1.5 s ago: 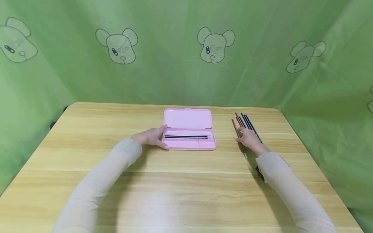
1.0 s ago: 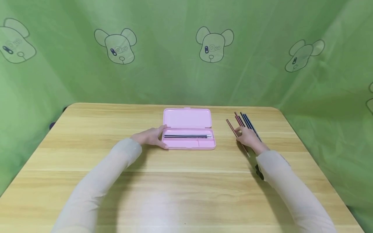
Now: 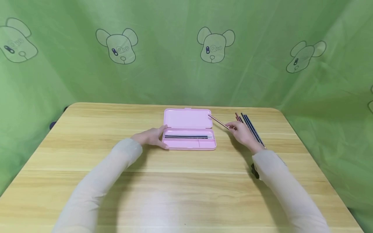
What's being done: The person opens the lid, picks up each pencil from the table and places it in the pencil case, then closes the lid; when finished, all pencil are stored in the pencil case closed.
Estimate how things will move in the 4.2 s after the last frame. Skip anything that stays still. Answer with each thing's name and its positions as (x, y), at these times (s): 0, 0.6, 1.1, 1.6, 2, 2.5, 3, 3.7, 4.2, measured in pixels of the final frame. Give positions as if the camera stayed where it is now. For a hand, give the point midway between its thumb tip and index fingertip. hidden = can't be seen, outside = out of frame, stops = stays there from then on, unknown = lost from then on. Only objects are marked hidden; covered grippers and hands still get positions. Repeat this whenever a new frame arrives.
red striped pencil: (228, 128) (216, 128) (205, 129) (190, 131) (187, 133) stops
right hand: (236, 127) (225, 128) (214, 129) (201, 131) (197, 133) (196, 133) (197, 134) (201, 129) (210, 130)

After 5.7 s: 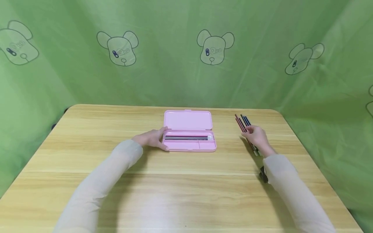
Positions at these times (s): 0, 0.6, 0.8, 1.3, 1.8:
red pencil: (245, 136) (244, 136) (241, 137) (239, 137) (230, 130)
right hand: (252, 131) (250, 135) (247, 135) (246, 136) (238, 129)

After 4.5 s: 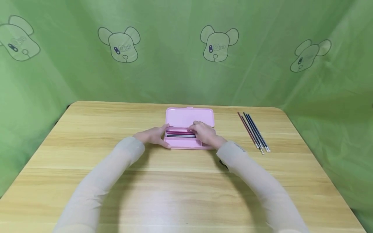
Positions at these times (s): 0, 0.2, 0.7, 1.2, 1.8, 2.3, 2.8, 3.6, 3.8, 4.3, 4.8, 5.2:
red striped pencil: (248, 129) (248, 129) (248, 129) (248, 129) (248, 129) (248, 129) (248, 129) (245, 130) (245, 131) (243, 132) (241, 132) (237, 130)
right hand: (199, 131) (199, 131) (205, 129) (217, 123) (232, 123) (244, 124) (249, 127) (251, 129) (251, 129) (249, 131) (249, 131) (245, 130)

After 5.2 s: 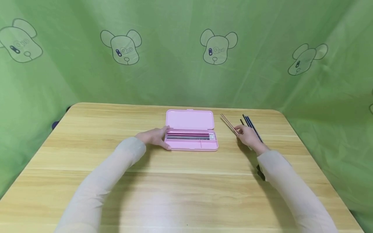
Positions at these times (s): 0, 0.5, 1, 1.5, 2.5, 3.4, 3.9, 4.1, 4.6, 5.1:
red striped pencil: (236, 131) (224, 130) (207, 135) (196, 131) (190, 130) stops
right hand: (244, 131) (232, 131) (219, 134) (209, 131) (203, 131) (204, 131) (205, 134) (206, 134) (207, 134) (209, 135)

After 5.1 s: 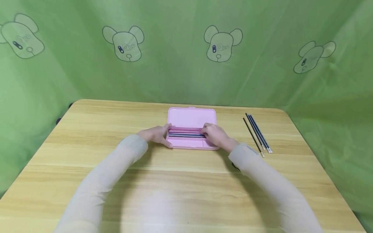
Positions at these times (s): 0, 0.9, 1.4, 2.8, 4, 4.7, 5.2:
black pencil: (253, 137) (253, 137) (253, 137) (253, 137) (248, 137) (235, 130) (223, 126)
right hand: (211, 133) (215, 134) (215, 134) (248, 129) (256, 137) (246, 132) (235, 128)

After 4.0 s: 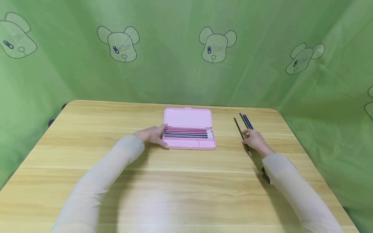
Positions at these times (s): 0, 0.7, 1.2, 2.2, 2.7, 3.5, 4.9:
black pencil: (242, 136) (230, 130) (219, 126) (189, 133) (187, 135) stops
right hand: (250, 136) (241, 131) (230, 128) (205, 134) (201, 135) (201, 136) (234, 128)

